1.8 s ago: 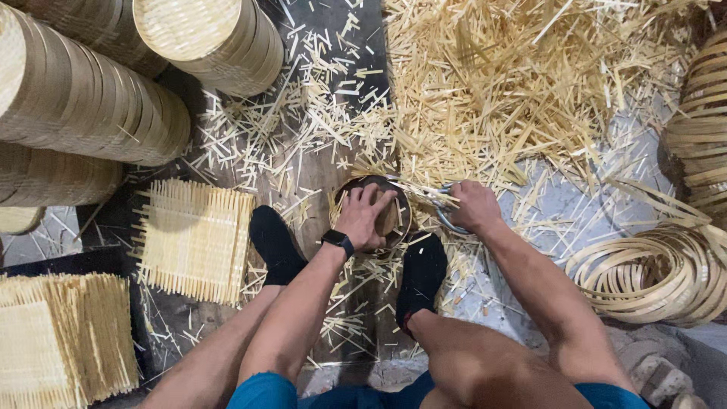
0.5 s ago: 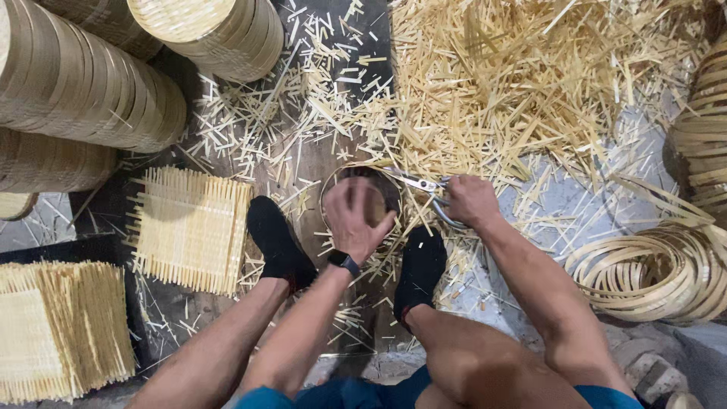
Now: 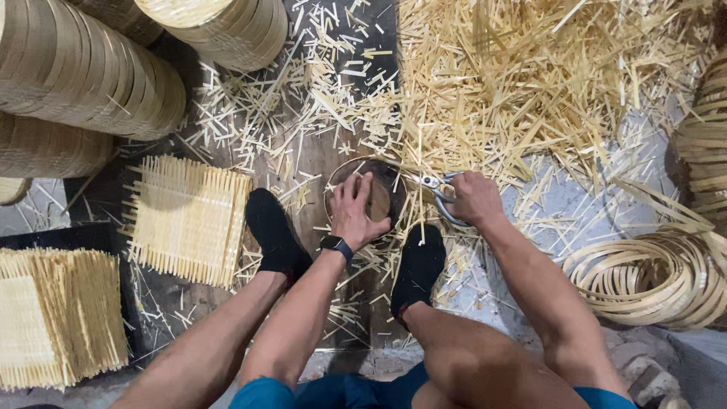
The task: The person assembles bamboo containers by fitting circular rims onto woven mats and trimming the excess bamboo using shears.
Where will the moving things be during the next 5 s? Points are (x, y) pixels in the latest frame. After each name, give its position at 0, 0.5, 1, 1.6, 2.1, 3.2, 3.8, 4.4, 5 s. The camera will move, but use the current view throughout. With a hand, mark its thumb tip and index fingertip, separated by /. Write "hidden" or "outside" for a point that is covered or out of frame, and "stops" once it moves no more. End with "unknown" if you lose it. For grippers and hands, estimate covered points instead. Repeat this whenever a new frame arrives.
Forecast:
metal shears: (437, 185) (427, 184) (431, 189) (485, 164) (491, 168) stops
round dark wooden mold: (366, 198) (370, 205) (368, 207) (369, 213) (373, 216) (376, 194) (407, 191) (421, 197) (427, 186)
round woven bamboo tray: (366, 195) (369, 202) (368, 205) (368, 211) (376, 212) (376, 196) (397, 187) (338, 176) (384, 178)
left hand: (386, 223)/(369, 173) (374, 239)/(384, 185) (363, 240)/(387, 193) (374, 192)/(366, 166) (382, 172)/(374, 171) (351, 218)/(355, 217) (386, 213)/(381, 200) (301, 164)/(310, 174) (354, 204)/(355, 198)
right hand: (438, 198)/(457, 186) (430, 202)/(448, 182) (430, 201)/(455, 186) (475, 178)/(495, 175) (405, 200)/(410, 203) (406, 217)/(406, 224) (401, 211)/(412, 204) (443, 205)/(432, 202) (428, 212)/(435, 189)

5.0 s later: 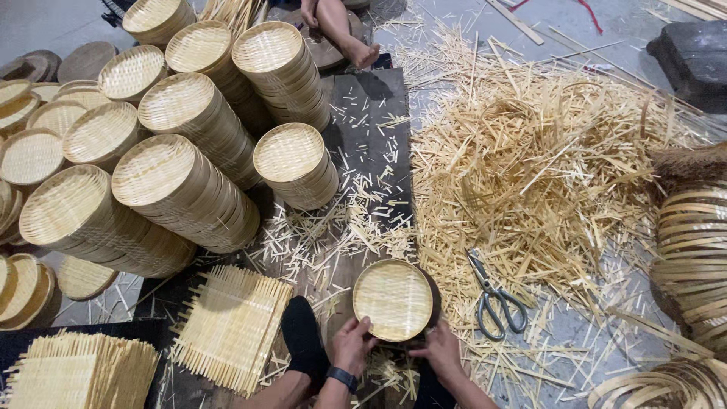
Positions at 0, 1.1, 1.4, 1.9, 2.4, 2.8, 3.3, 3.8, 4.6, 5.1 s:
round dark wooden mold: (429, 309) (393, 301) (393, 301) (393, 301) (393, 301) (393, 301) hidden hidden hidden hidden
round woven bamboo tray: (393, 300) (288, 146) (287, 149) (282, 157) stops
woven bamboo mat: (231, 327) (231, 327) (231, 327) (231, 327) (226, 328) (254, 283) (394, 310) (389, 314) (409, 313) (409, 313)
left hand: (367, 319)/(368, 315) (291, 183)/(297, 175) (289, 186)/(294, 178) (290, 277)/(267, 240) (252, 349)/(236, 341) (252, 303)/(264, 286) (368, 330)/(358, 311) (352, 315)/(346, 311) (333, 301)/(307, 285) unknown
right hand: (430, 328)/(436, 309) (430, 338)/(424, 334) (429, 336)/(421, 333) (427, 333)/(421, 328) (423, 339)/(417, 335) (421, 334)/(416, 332) (423, 317)/(425, 307) (423, 317)/(443, 304) outside outside

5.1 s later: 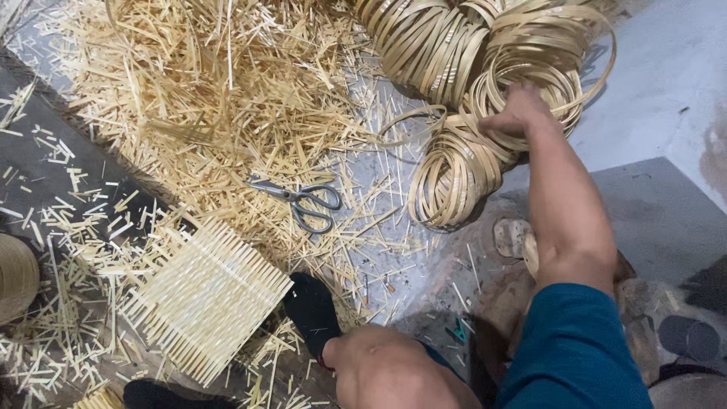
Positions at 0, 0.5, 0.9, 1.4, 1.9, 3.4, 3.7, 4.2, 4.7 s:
thin bamboo rim ring: hidden hidden hidden hidden hidden (361, 129) (295, 207) (236, 243) (231, 339)
bunch of bamboo rim rings: (534, 82) (504, 117) (515, 101) (497, 107) (491, 112) (469, 116) stops
right hand: (481, 129)/(510, 89) (456, 171)/(476, 151) (479, 127)/(486, 130) (455, 140)/(467, 135) (433, 150)/(444, 153) (399, 129)/(399, 156) (349, 211)/(348, 222) (288, 213)/(285, 201) (173, 320)/(164, 304)

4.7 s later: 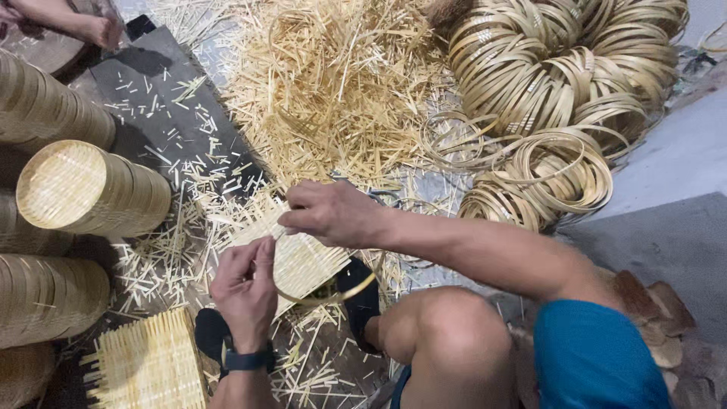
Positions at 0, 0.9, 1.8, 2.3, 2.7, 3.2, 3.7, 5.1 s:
thin bamboo rim ring: (324, 264) (233, 250) (248, 254) (266, 255) (268, 257) (269, 258) (270, 262) (270, 255)
left hand: (268, 244)/(266, 238) (143, 270)/(167, 275) (192, 269)/(191, 265) (234, 280)/(228, 279) (236, 281)/(228, 282) (238, 281)/(230, 283) (242, 284)/(235, 285) (245, 228)/(242, 229)
right hand: (293, 229)/(290, 217) (267, 186)/(257, 200) (275, 219)/(279, 216) (294, 230)/(294, 222) (294, 232)/(297, 225) (294, 232)/(297, 225) (293, 237)/(298, 229) (262, 197)/(262, 207)

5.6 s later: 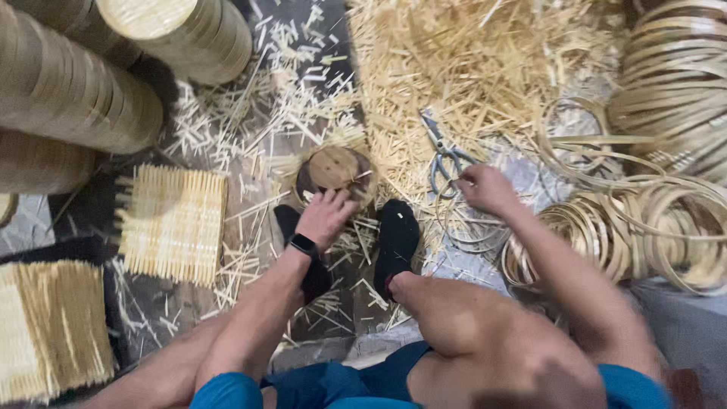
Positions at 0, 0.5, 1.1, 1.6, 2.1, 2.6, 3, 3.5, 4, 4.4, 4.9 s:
metal shears: (442, 153) (442, 147) (442, 192) (407, 172) (392, 160) (387, 157) (385, 155) (390, 156) (392, 158) (394, 159) (385, 155)
woven bamboo mat: (334, 182) (340, 168) (333, 161) (335, 160) (339, 162) (335, 161) (334, 164) stops
left hand: (339, 215)/(351, 201) (359, 200)/(356, 155) (362, 195)/(344, 152) (368, 189)/(347, 148) (359, 202)/(361, 157) (361, 195)/(346, 148) (350, 206)/(355, 157) (350, 214)/(355, 164) (348, 207)/(335, 156) (353, 205)/(332, 157) (340, 208)/(342, 156)
right hand: (460, 178)/(460, 174) (444, 184)/(457, 172) (434, 203)/(449, 197) (409, 182)/(424, 173) (403, 172)/(422, 155) (405, 164)/(416, 156) (394, 160)/(409, 147) (400, 163)/(412, 151) (397, 165)/(413, 153) (403, 161)/(413, 153) (390, 166)/(408, 148)

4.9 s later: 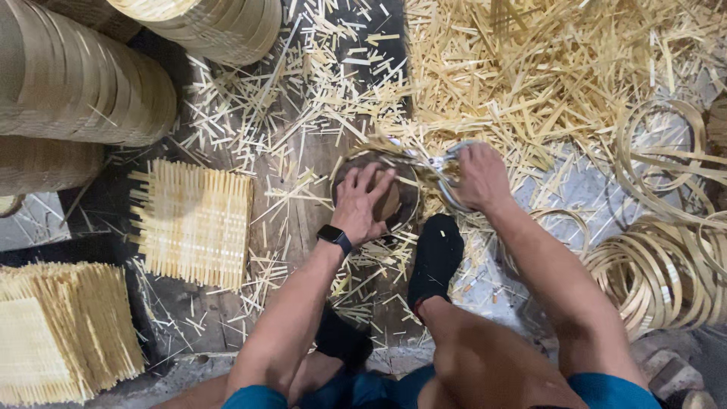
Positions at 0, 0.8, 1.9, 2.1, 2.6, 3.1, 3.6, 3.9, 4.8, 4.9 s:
metal shears: (436, 166) (437, 169) (447, 171) (501, 146) (513, 196) (493, 155) (490, 171) stops
round dark wooden mold: (376, 193) (374, 197) (375, 199) (379, 197) (386, 205) (387, 215) (388, 218) (382, 220) (384, 199) (404, 224)
woven bamboo mat: (376, 191) (374, 196) (376, 198) (379, 196) (387, 204) (390, 213) (391, 217) (382, 219) (376, 196) (398, 203)
thin bamboo rim ring: hidden hidden hidden hidden (387, 204) (390, 213) (391, 217) (382, 219) (376, 196) (398, 203)
left hand: (381, 228)/(389, 170) (381, 229)/(396, 179) (383, 237)/(404, 189) (401, 219)/(386, 172) (384, 184)/(365, 158) (387, 166)/(377, 166) (385, 172)/(373, 168) (346, 214)/(340, 210) (357, 230)/(354, 216) (366, 231)/(361, 209)
right hand: (442, 179)/(464, 159) (442, 183)/(464, 163) (458, 176)/(467, 171) (490, 164)/(514, 160) (507, 194)/(519, 191) (460, 188)/(475, 177) (421, 203)/(426, 200) (421, 211)/(424, 210) (415, 218)/(414, 219) (414, 219)/(415, 204)

